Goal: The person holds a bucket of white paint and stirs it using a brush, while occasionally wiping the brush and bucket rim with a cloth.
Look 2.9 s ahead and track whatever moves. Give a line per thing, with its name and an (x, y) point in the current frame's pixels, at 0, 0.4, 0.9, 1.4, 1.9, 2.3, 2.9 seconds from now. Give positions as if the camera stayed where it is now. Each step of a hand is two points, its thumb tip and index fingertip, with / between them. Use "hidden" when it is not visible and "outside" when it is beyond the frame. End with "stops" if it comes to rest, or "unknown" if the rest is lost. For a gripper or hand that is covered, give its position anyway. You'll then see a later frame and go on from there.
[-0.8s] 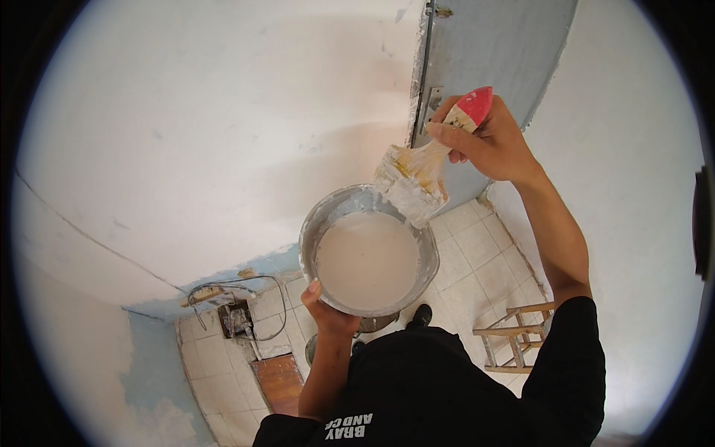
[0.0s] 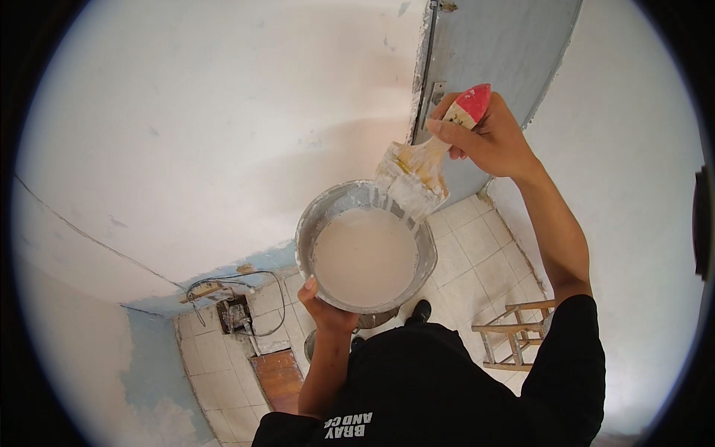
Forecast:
paintbrush with red-tipped wooden handle: (431, 153) (430, 158) (427, 161) (430, 156) (432, 157) (422, 168) (418, 180)
left hand: (309, 279)/(335, 242) (307, 279)/(333, 243) (302, 278)/(330, 244) (303, 280)/(328, 243) (303, 275)/(329, 239) (297, 270)/(328, 242) (317, 267)/(320, 246)
right hand: (434, 127)/(440, 132) (435, 125)/(439, 132) (430, 133)/(434, 141) (434, 126)/(438, 136) (437, 130)/(440, 138) (428, 142)/(430, 148) (429, 157)/(430, 164)

